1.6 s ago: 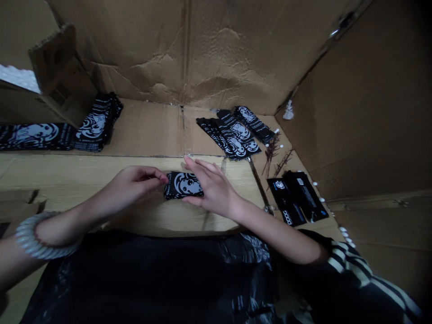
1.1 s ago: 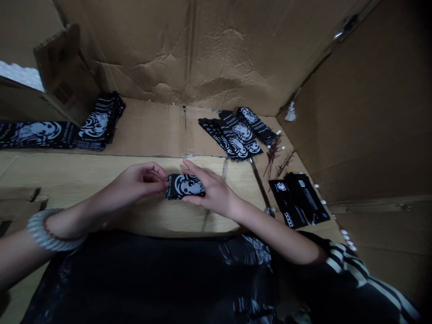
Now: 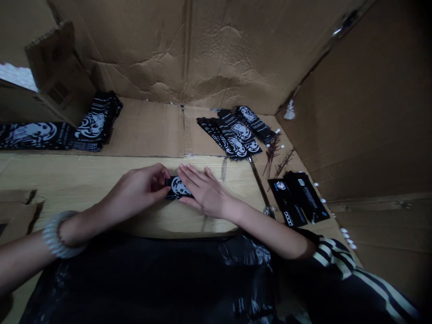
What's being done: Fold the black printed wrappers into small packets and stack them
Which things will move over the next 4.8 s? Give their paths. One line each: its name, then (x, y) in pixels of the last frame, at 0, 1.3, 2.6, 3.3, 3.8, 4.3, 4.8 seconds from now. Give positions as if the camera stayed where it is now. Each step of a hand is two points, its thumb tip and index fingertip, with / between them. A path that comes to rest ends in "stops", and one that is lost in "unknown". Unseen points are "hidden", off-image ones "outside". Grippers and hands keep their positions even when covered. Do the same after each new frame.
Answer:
bundle of black-and-white printed wrappers: (180, 187) hidden (181, 194) (174, 198) (175, 199) stops
glossy black pouch with white logo: (287, 202) hidden (297, 217) (234, 201) (226, 204) (226, 208) (225, 209)
right hand: (177, 200)/(174, 174) (250, 186)/(253, 168) (290, 204)/(296, 185) (230, 199)/(229, 194) (223, 202)/(222, 196) stops

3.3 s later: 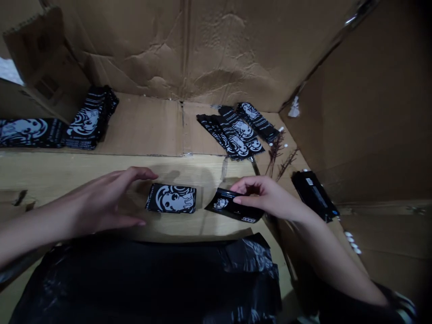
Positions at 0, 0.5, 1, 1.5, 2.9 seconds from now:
glossy black pouch with white logo: (235, 206) (226, 208) (226, 213) (225, 214) (225, 217)
left hand: (143, 214)/(152, 180) (164, 210)/(172, 183) (164, 205)/(173, 185) (164, 208)/(174, 185) (150, 169)/(181, 163)
right hand: (230, 201)/(229, 196) (222, 204)/(222, 197) (222, 205)/(221, 199) (221, 206)/(219, 199) (227, 207)/(223, 199)

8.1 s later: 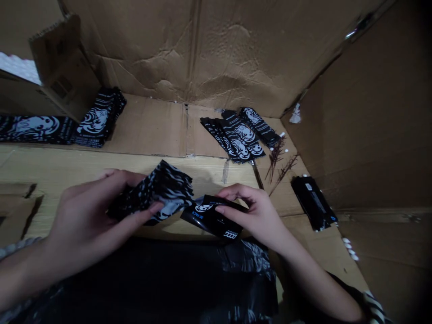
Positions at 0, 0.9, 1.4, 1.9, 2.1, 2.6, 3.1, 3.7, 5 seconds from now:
bundle of black-and-white printed wrappers: (153, 194) (145, 229) (147, 236) (151, 232) (161, 219) (151, 200) (154, 200) (148, 196) (139, 203)
left hand: (150, 201)/(149, 189) (134, 229)/(143, 222) (141, 234)/(147, 231) (152, 231)/(151, 233) (151, 220)/(160, 217) (143, 217)/(144, 175) (156, 214)/(152, 188) (148, 197)/(144, 195) (144, 201)/(141, 208)
right hand: (215, 208)/(215, 200) (196, 189)/(190, 187) (220, 159)/(219, 171) (219, 171)/(220, 150) (170, 237)/(164, 194) (173, 204)/(162, 192) (171, 208)/(158, 183) (155, 205)/(163, 181) (147, 210)/(157, 192)

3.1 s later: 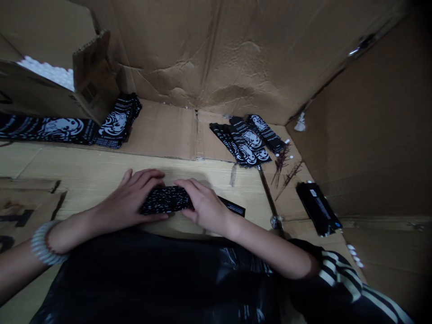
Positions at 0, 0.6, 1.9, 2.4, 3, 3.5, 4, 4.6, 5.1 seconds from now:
bundle of black-and-white printed wrappers: (166, 200) (164, 195) (159, 201) (158, 214) (173, 219) (178, 220) (169, 207) (166, 200) (166, 198)
glossy black pouch with white logo: (233, 208) (233, 208) (233, 208) (233, 208) (233, 208) (233, 208) (233, 208) (215, 217) (218, 215)
left hand: (167, 214)/(163, 188) (165, 196)/(159, 194) (163, 200)/(157, 207) (165, 230)/(144, 197) (172, 230)/(166, 223) (169, 228)/(168, 228) (172, 215)/(165, 223) (170, 207)/(162, 212) (163, 201)/(163, 208)
right hand: (182, 208)/(171, 184) (170, 204)/(177, 182) (169, 208)/(174, 191) (163, 216)/(170, 204) (163, 225)/(169, 212) (157, 229)/(177, 219) (197, 200)/(193, 196) (205, 217)/(209, 194) (209, 212)/(222, 210)

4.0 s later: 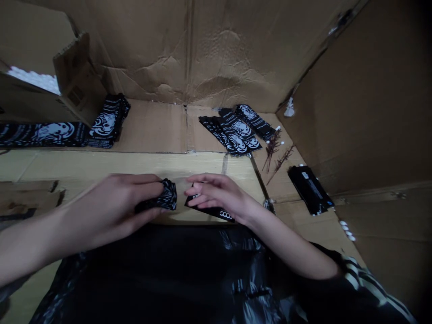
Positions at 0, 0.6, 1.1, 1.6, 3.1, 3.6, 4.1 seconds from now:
bundle of black-and-white printed wrappers: (159, 195) (159, 192) (157, 189) (164, 184) (164, 186) (165, 191) (165, 202)
glossy black pouch with white logo: (211, 205) (210, 205) (208, 200) (195, 211) (193, 219) (195, 221) (199, 221)
left hand: (162, 202)/(157, 210) (162, 197)/(156, 203) (154, 191)/(155, 198) (140, 197)/(147, 204) (135, 200)/(150, 200) (140, 200)/(146, 205) (127, 214)/(158, 216)
right hand: (186, 186)/(183, 185) (200, 206)/(203, 185) (200, 199)/(212, 195) (177, 213)/(198, 207) (169, 226)/(200, 216) (166, 223)/(202, 213) (175, 223)/(183, 212)

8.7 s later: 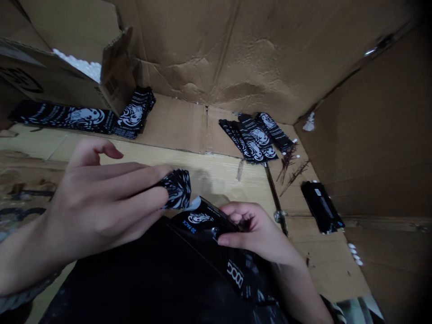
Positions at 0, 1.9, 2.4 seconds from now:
right hand: (213, 249)/(214, 225) (208, 250)/(217, 236) (204, 246)/(238, 237)

